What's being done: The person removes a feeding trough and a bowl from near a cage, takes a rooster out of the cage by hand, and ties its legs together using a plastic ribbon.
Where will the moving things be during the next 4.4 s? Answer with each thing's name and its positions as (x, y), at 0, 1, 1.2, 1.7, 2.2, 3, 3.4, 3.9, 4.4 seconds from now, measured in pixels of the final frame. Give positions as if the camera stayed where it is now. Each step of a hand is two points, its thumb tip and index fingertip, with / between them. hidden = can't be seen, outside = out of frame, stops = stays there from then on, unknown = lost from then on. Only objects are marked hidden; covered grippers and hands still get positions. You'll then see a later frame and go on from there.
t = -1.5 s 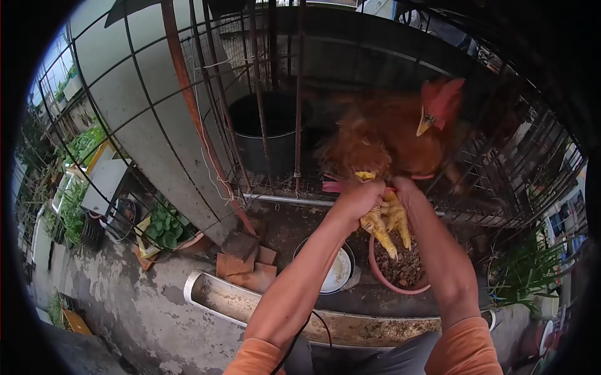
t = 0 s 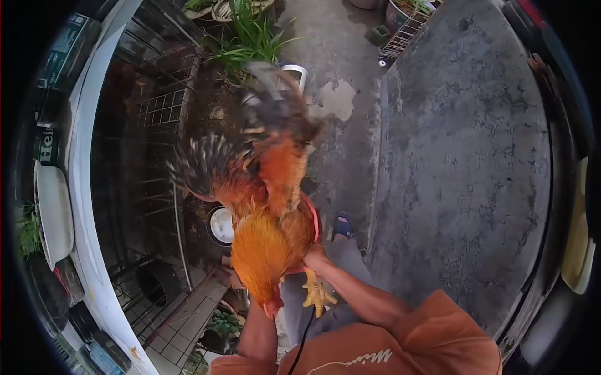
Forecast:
orange-brown rooster: (272, 220) (337, 151) (339, 146) (340, 141) (340, 142) (344, 139) (346, 141) (335, 138) (336, 142)
pink plastic ribbon: (315, 223) (374, 170) (363, 167) (359, 161) (357, 156) (365, 148) (366, 148) (340, 150) (342, 154)
left hand: (277, 247)/(282, 248) (329, 159)/(336, 164) (328, 154)/(333, 157) (327, 156)/(331, 163) (324, 151)/(328, 158) (341, 157)/(339, 154) (344, 145)/(343, 141) (326, 140)/(325, 137) (335, 141)/(333, 138)
right hand: (293, 247)/(300, 236) (351, 161)/(349, 161) (349, 157)/(347, 157) (348, 153)/(345, 153) (342, 147)/(342, 148) (352, 139)/(349, 139) (355, 140)/(351, 138) (334, 141)/(329, 143) (341, 147)/(336, 145)

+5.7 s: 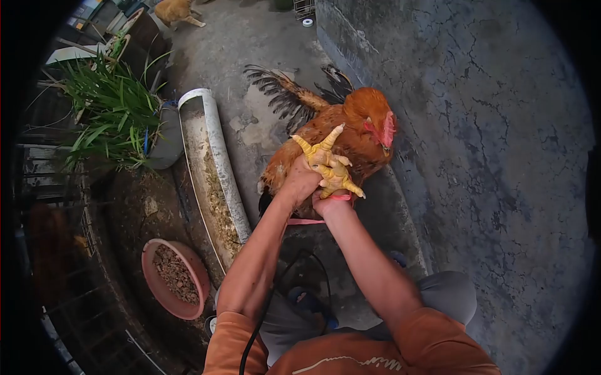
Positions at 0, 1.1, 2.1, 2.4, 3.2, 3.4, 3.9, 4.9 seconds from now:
orange-brown rooster: (329, 150) (302, 129) (290, 138) (314, 136) (334, 141) (333, 139) (312, 141) (297, 147)
pink plastic ribbon: (319, 217) (335, 204) (333, 124) (341, 193) (366, 193) (386, 199) (371, 117) (302, 103)
left hand: (331, 175)/(337, 157) (291, 145)/(264, 131) (279, 130)/(258, 123) (319, 129)/(304, 112) (344, 129)/(333, 105) (344, 125)/(333, 102) (339, 123)/(321, 99) (341, 132)/(319, 102)
right hand: (340, 166)/(331, 165) (311, 178)/(315, 180) (331, 122)/(329, 122) (349, 147)/(338, 144) (368, 202)/(363, 204) (393, 203)/(394, 197) (365, 120)/(362, 121) (324, 139)/(316, 119)

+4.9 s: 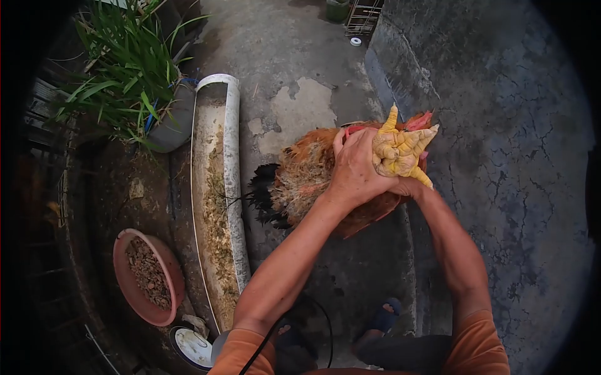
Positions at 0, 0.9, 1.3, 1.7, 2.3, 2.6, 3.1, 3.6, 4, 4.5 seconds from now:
orange-brown rooster: (338, 178) (347, 175) (349, 179) (350, 175) (353, 173) (352, 169) (342, 179) (343, 173) (343, 174) (346, 170)
pink plastic ribbon: (355, 128) (367, 131) (363, 135) (341, 139) (355, 136) (360, 137) (385, 180) (366, 158) (371, 166) (381, 166)
left hand: (396, 176)/(382, 135) (395, 183)/(390, 146) (386, 204)/(372, 142) (388, 193)/(372, 152) (400, 171)/(382, 155) (403, 172)/(387, 157) (389, 201)/(382, 182) (375, 172)/(363, 139) (383, 177)/(369, 146) (389, 170)/(376, 143)
right hand: (369, 176)/(364, 151) (360, 178)/(363, 154) (372, 169)/(370, 152) (377, 170)/(373, 154) (405, 190)/(402, 183) (419, 204)/(420, 202) (390, 148)/(395, 149) (393, 170)/(391, 170) (391, 184)/(382, 182) (405, 186)/(399, 184)

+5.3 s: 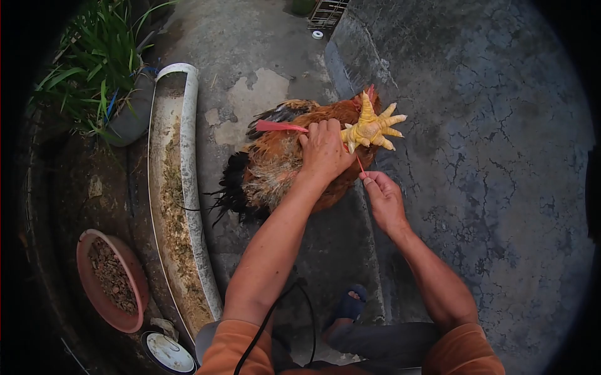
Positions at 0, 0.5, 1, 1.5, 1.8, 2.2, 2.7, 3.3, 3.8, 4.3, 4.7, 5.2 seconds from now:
orange-brown rooster: (305, 155) (296, 159) (298, 162) (303, 164) (305, 163) (317, 166) (333, 161) (331, 160) (327, 154) stops
pink plastic ribbon: (355, 155) (290, 127) (302, 156) (306, 165) (306, 159) (374, 185) (383, 181) (363, 164) (347, 149) (342, 134) (366, 144) (361, 153)
left hand: (349, 151)/(338, 132) (353, 158)/(341, 137) (348, 170)/(342, 153) (358, 189)/(341, 162) (345, 184)/(343, 167) (379, 196)/(365, 169) (377, 185)/(372, 165) (360, 154)/(343, 134) (350, 149)/(332, 129) (355, 139)/(334, 119) (359, 147)/(340, 129) (360, 135)/(340, 128)
right hand: (368, 179)/(361, 178) (335, 154)/(335, 147) (349, 160)/(348, 149) (341, 155)/(344, 149) (347, 158)/(348, 152) (350, 155)/(359, 148) (368, 220)/(371, 203) (383, 198)/(376, 203) (353, 152)/(346, 150) (341, 143)/(339, 141) (346, 146)/(342, 129) (343, 151)/(338, 139)

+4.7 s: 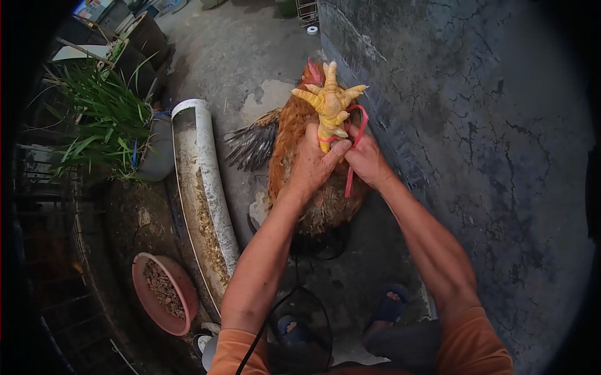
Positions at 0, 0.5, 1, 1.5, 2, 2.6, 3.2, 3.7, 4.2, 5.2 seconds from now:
pink plastic ribbon: (359, 136) (359, 147) (348, 142) (343, 143) (345, 135) (325, 143) (299, 139) (329, 149) (333, 153) (338, 134)
left hand: (348, 142)/(326, 128) (345, 130)/(332, 124) (317, 115)/(335, 116) (308, 137)/(311, 129) (322, 148)/(324, 151) (323, 148)/(314, 155) (274, 168)/(269, 144) (321, 136)/(313, 130) (320, 133)/(319, 138) (331, 138)/(335, 144)
right hand: (337, 144)/(332, 126) (335, 150)/(333, 138) (327, 131)/(338, 119) (327, 130)/(338, 119) (324, 126)/(330, 122) (323, 126)/(332, 121) (332, 121)/(341, 114) (336, 129)/(342, 122) (342, 132)/(343, 125) (345, 124)/(346, 119)

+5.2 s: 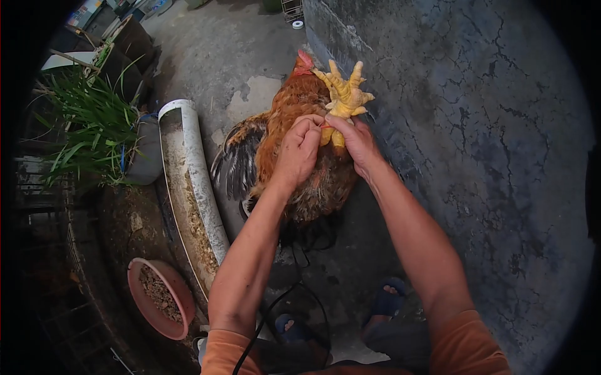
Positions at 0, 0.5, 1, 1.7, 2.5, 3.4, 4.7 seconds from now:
pink plastic ribbon: (324, 127) (335, 121) (325, 133) (349, 94) (318, 134) (351, 112) (339, 95)
left hand: (317, 130)/(321, 136) (326, 124)/(333, 126) (327, 122)/(334, 120) (353, 119)/(354, 114) (370, 133)/(367, 120) (362, 125)/(366, 122) (361, 122)/(361, 121)
right hand: (331, 116)/(332, 111) (363, 124)/(361, 105) (346, 122)/(348, 122) (350, 107)/(355, 112) (334, 142)/(344, 136) (311, 54)/(314, 40) (367, 124)/(360, 133)

